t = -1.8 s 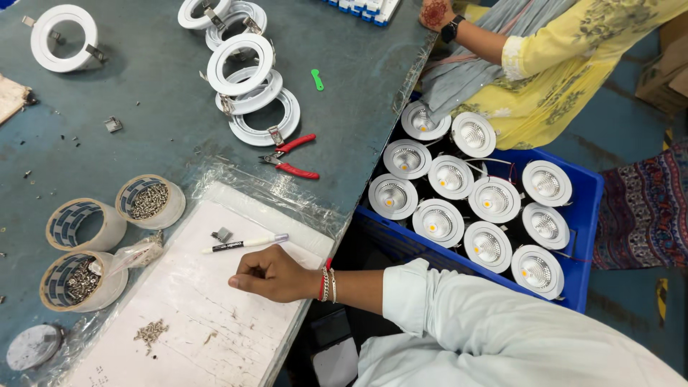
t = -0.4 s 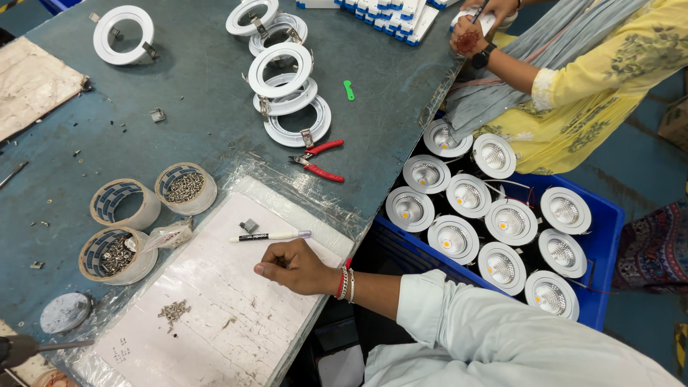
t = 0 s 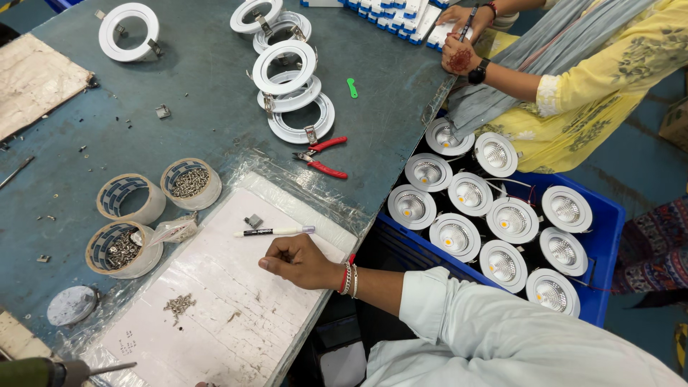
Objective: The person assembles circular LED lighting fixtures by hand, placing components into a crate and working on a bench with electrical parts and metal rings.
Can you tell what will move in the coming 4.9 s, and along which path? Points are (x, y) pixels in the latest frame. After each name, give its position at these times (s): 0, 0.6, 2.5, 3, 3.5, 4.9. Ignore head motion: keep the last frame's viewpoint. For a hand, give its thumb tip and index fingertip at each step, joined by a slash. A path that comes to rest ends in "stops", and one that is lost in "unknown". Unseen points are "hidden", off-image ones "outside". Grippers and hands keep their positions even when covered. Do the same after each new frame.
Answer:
white trim ring with metal spring clips: (284, 67) (284, 67) (280, 72) (281, 67) (251, 59) (259, 374)
right hand: (263, 263)/(271, 270) (262, 261)/(268, 268) (295, 75)/(310, 68) (297, 71)/(303, 64) (268, 65)/(266, 56) (312, 368)/(278, 346)

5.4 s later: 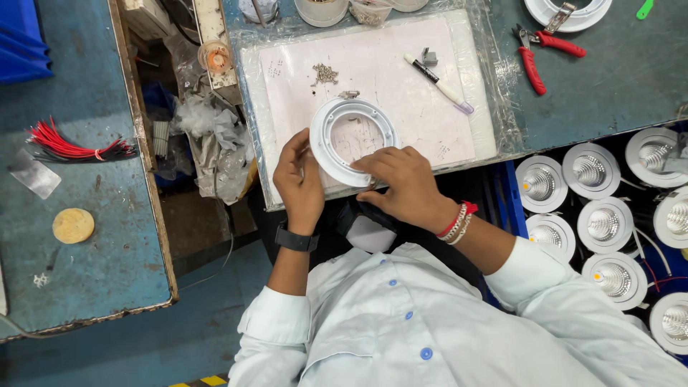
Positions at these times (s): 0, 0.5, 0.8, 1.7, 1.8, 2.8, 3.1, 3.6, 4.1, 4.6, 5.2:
white trim ring with metal spring clips: (354, 141) (354, 138) (360, 141) (360, 143) (360, 145) (366, 140) (367, 141) (368, 143) (370, 144) (376, 140) (367, 138)
left hand: (315, 151)/(307, 131) (343, 170)/(317, 128) (370, 189)/(331, 125) (376, 191)/(332, 126) (376, 191)/(332, 126) (382, 190)/(335, 121) (382, 194)/(339, 120) (382, 196)/(339, 122) (385, 195)/(340, 123) (387, 191)/(345, 121) (385, 189)/(337, 119)
right hand: (361, 200)/(355, 166) (371, 183)/(375, 155) (406, 151)/(409, 132) (409, 153)/(410, 139) (409, 153)/(411, 139) (412, 138)/(411, 127) (397, 132)/(400, 118) (403, 132)/(406, 120) (405, 133)/(408, 122) (410, 129)/(413, 118) (404, 124)/(407, 111)

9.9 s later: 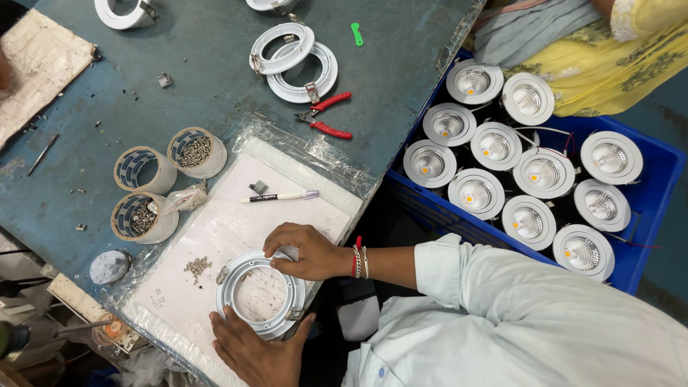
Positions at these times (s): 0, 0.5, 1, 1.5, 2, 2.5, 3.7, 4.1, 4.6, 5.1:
right hand: (274, 265)/(271, 257) (273, 268)/(269, 260) (275, 266)/(269, 258) (276, 266)/(271, 257) (276, 265)/(272, 257) (276, 266)/(270, 258) (276, 264)/(265, 245) (278, 264)/(266, 242) (278, 264)/(267, 245) (278, 265)/(266, 247)

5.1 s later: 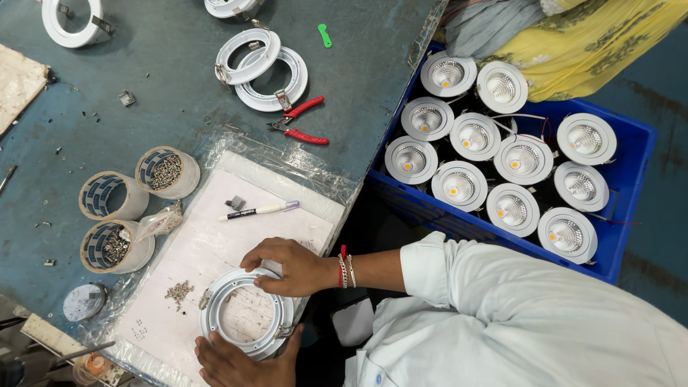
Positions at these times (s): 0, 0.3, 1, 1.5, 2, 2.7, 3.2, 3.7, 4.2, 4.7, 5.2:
left hand: (298, 332)/(210, 333) (296, 331)/(211, 334) (298, 333)/(203, 340) (297, 333)/(202, 348) (301, 340)/(210, 362) (303, 334)/(217, 353) (304, 333)/(215, 355) (304, 335)/(212, 354) (305, 330)/(217, 347) (301, 333)/(213, 352) (302, 346)/(212, 353)
right hand: (260, 285)/(245, 267) (262, 284)/(249, 268) (367, 99)/(382, 56) (308, 119)/(312, 90) (387, 195)/(404, 122) (275, 263)/(267, 251) (269, 252)/(265, 241) (273, 256)/(270, 248) (272, 252)/(270, 245) (269, 251)/(267, 243) (272, 247)/(268, 251)

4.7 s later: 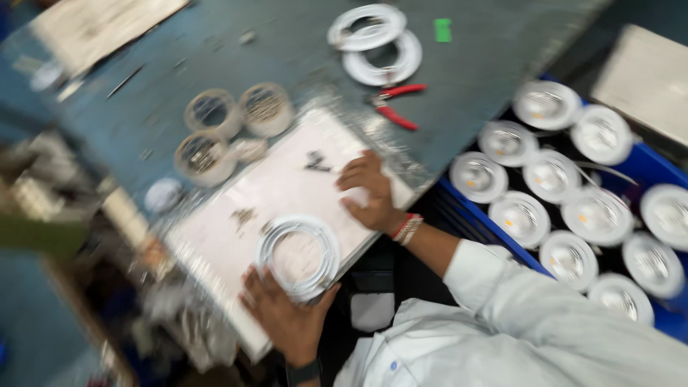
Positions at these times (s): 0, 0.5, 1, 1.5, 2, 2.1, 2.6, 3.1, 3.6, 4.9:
left hand: (336, 286)/(262, 267) (332, 297)/(261, 267) stops
right hand: (341, 198)/(342, 190) (344, 196)/(340, 198) (332, 192)/(329, 196) (329, 187)/(328, 190) stops

